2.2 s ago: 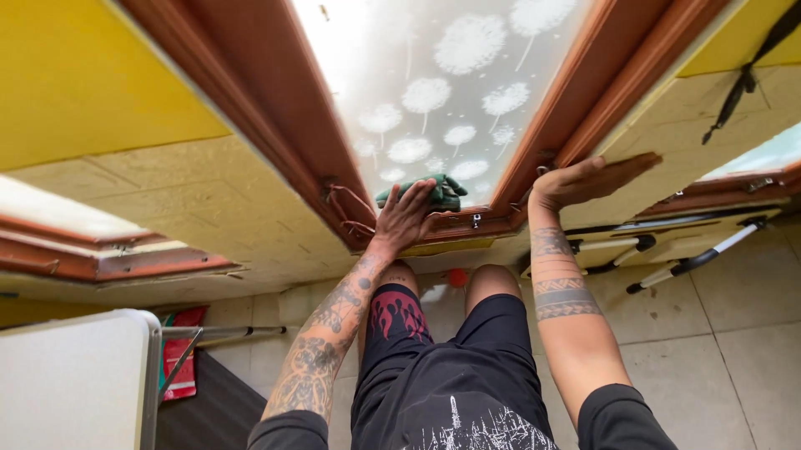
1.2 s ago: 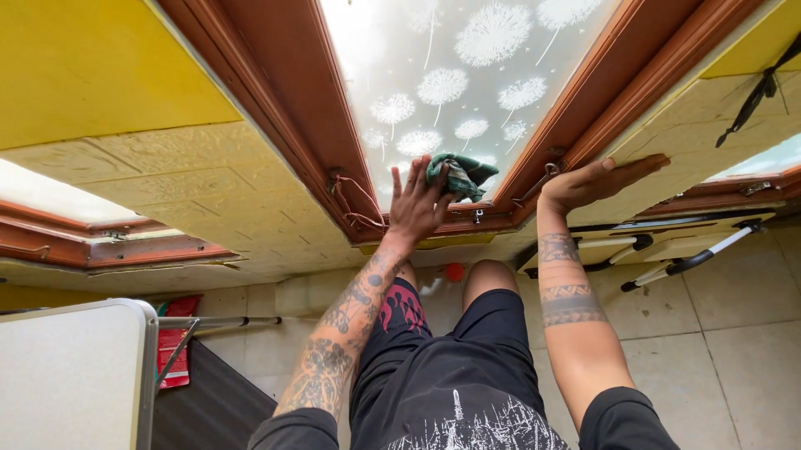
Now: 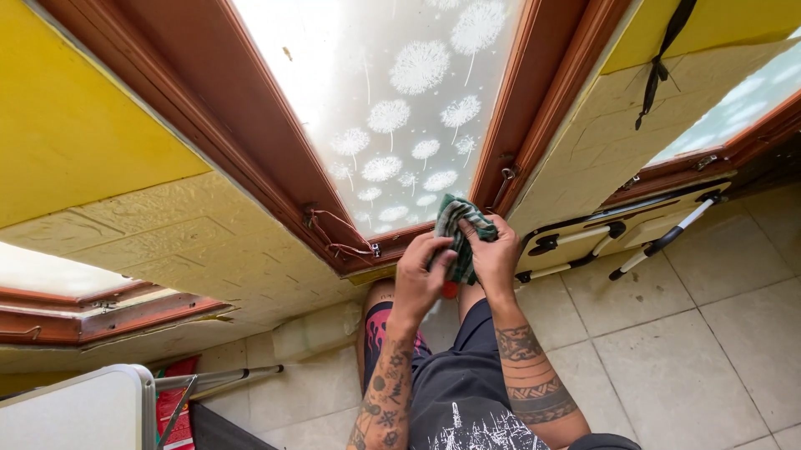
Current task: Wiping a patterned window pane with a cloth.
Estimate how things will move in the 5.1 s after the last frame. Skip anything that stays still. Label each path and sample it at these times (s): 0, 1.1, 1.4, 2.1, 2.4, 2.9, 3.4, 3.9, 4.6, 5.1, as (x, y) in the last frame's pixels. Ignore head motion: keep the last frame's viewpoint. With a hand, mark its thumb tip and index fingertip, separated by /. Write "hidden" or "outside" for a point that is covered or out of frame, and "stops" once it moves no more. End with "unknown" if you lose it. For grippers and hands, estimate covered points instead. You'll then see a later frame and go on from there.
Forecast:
green striped cloth: (462, 233) (403, 184) (409, 221) (484, 159) (438, 214) (398, 169) (393, 207) (403, 216) (385, 170) (392, 208)
left hand: (453, 253)/(449, 239) (394, 193)/(405, 182) (402, 230)/(411, 221) (472, 172)/(487, 155) (430, 223)/(440, 213) (391, 175)/(400, 166) (381, 215)/(392, 205) (393, 225)/(404, 213) (374, 186)/(385, 170) (379, 221)/(391, 204)
right hand: (461, 220)/(470, 223) (605, 147)/(638, 142) (606, 146)/(637, 143) (617, 149)/(649, 146) (611, 150)/(645, 145) (610, 154)/(644, 150) (611, 154)/(644, 150) (543, 195)/(566, 183) (514, 202)/(543, 186) (430, 183)/(471, 169)

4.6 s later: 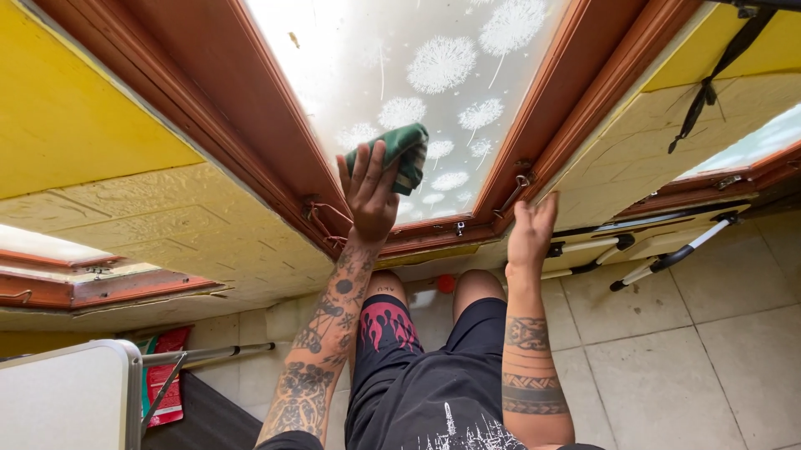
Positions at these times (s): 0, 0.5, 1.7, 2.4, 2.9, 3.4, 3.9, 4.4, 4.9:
green striped cloth: (398, 155) (400, 195) (390, 150) (405, 204) (397, 152) (410, 205) (390, 137) (404, 195) (389, 151)
left hand: (385, 171)/(398, 155) (386, 207)/(400, 191) (372, 165)/(390, 151) (391, 212)/(404, 202) (385, 165)/(401, 152) (398, 212)/(410, 203) (379, 153)/(391, 135) (389, 203)/(403, 195) (375, 164)/(392, 151)
right hand: (527, 201)/(559, 188) (443, 173)/(487, 162) (433, 197)/(472, 170) (443, 198)/(476, 172) (442, 198)/(477, 171) (448, 195)/(478, 171) (447, 194)/(479, 171) (449, 196)/(473, 173) (455, 196)/(478, 177)

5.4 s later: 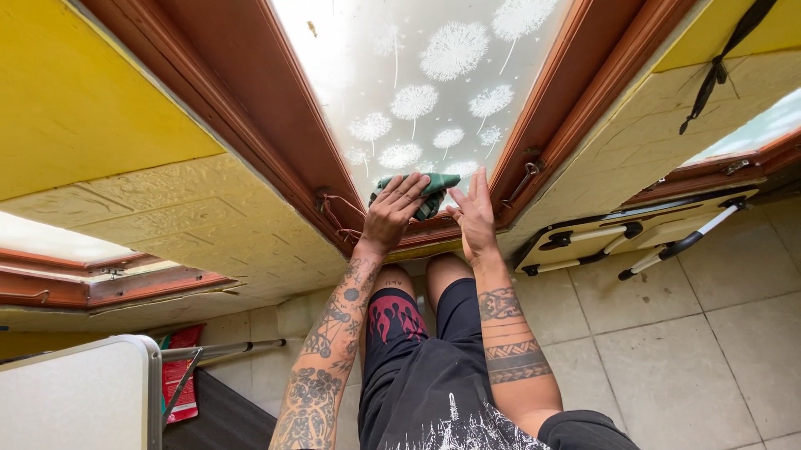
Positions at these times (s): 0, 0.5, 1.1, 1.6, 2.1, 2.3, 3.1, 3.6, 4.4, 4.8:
green striped cloth: (425, 193) (416, 157) (420, 190) (405, 163) (405, 167) (400, 150) (409, 170) (426, 200) (435, 187) (427, 186)
left hand: (412, 200)/(426, 191) (399, 168)/(419, 159) (403, 199)/(420, 191) (390, 176)/(406, 164) (392, 182)/(408, 170) (387, 167)/(403, 152) (397, 180)/(411, 171) (408, 211)/(424, 201) (416, 195)/(435, 184) (410, 196)/(426, 185)
right hand: (457, 190)/(483, 166) (463, 187)/(487, 166) (461, 188)/(490, 164) (443, 196)/(488, 158) (448, 192)/(487, 158) (442, 198)/(486, 159) (453, 194)/(491, 159) (454, 197)/(486, 162) (455, 195)/(494, 161) (461, 192)/(492, 158)

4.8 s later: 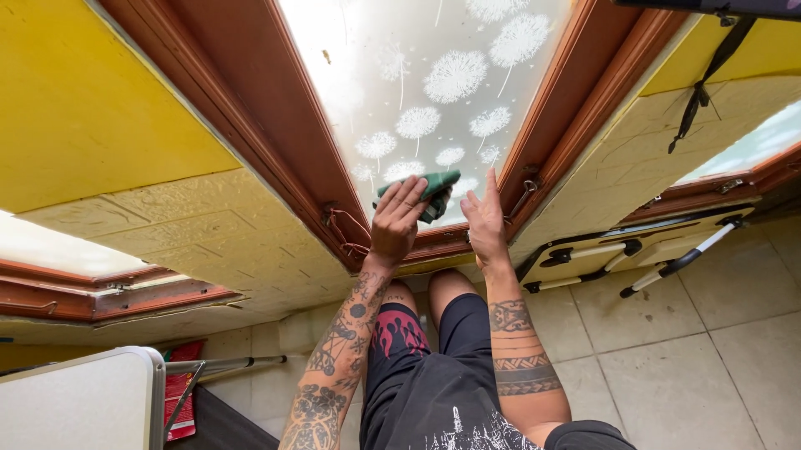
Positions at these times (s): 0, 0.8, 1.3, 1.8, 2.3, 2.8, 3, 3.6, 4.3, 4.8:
green striped cloth: (429, 194) (423, 203) (417, 164) (430, 193) (435, 176) (429, 194) (419, 169) (420, 212) (424, 203) (424, 198)
left hand: (412, 203)/(428, 193) (404, 212)/(424, 200) (404, 177)/(421, 163) (413, 201)/(429, 191) (421, 185)/(437, 176) (412, 203)/(430, 193) (405, 180)/(421, 171) (405, 219)/(420, 210) (410, 210)/(424, 204) (405, 207)/(424, 194)
right hand: (462, 200)/(492, 167) (456, 201)/(485, 167) (452, 203)/(486, 169) (455, 204)/(484, 173) (450, 207)/(487, 173) (453, 213)/(485, 171) (453, 212)/(487, 171) (458, 205)/(488, 172) (447, 213)/(487, 171) (477, 143)/(504, 110)

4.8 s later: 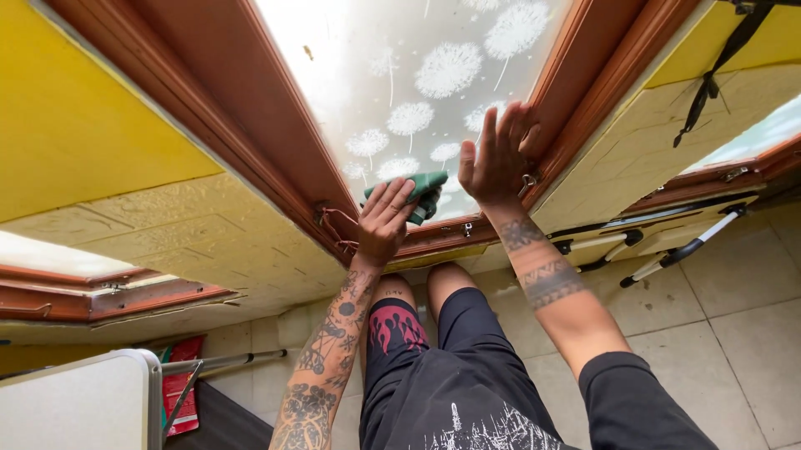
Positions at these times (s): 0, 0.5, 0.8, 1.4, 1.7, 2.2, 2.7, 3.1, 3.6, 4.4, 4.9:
green striped cloth: (417, 195) (421, 190) (399, 181) (434, 210) (407, 203) (414, 199) (408, 171) (422, 194) (460, 164) (406, 167) (438, 200)
left hand: (398, 205)/(417, 191) (406, 198)/(421, 189) (384, 192)/(402, 181) (420, 219)/(431, 211) (394, 210)/(407, 201) (400, 206)/(412, 202) (391, 185)/(411, 170) (408, 203)/(424, 192) (446, 175)/(461, 169) (391, 177)/(409, 168) (424, 209)/(437, 201)
right hand: (470, 139)/(496, 105) (466, 142)/(487, 108) (468, 151)/(481, 118) (472, 153)/(484, 120) (468, 154)/(481, 121) (471, 155)/(484, 123) (473, 154)/(485, 123) (491, 141)/(503, 111) (497, 147)/(512, 112) stops

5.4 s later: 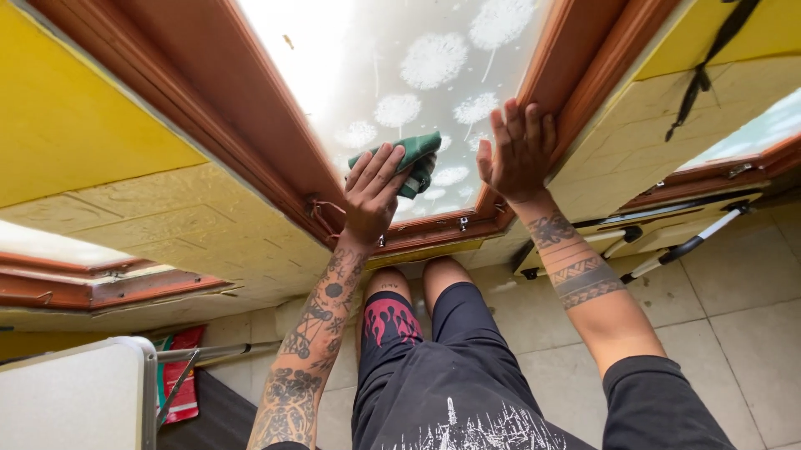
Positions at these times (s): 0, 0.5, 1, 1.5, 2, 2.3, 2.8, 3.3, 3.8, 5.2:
green striped cloth: (407, 162) (475, 167) (438, 171) (476, 173) (452, 176) (470, 166) (428, 157) (450, 173) (451, 196) (393, 208)
left hand: (390, 172)/(411, 163) (461, 177)/(477, 170) (425, 181)/(438, 174) (457, 184)/(473, 175) (434, 187)/(450, 178) (453, 177)/(469, 166) (409, 169)/(430, 157) (434, 184)/(448, 175) (439, 206)/(451, 198) (380, 224)/(392, 205)
right hand: (487, 143)/(497, 112) (558, 159)/(617, 139) (615, 160)/(646, 153) (636, 169)/(642, 170) (576, 183)/(580, 195) (550, 197)/(545, 198) (560, 177)/(546, 177) (521, 199)/(561, 182) (508, 200)/(558, 180) (417, 196)/(460, 159)

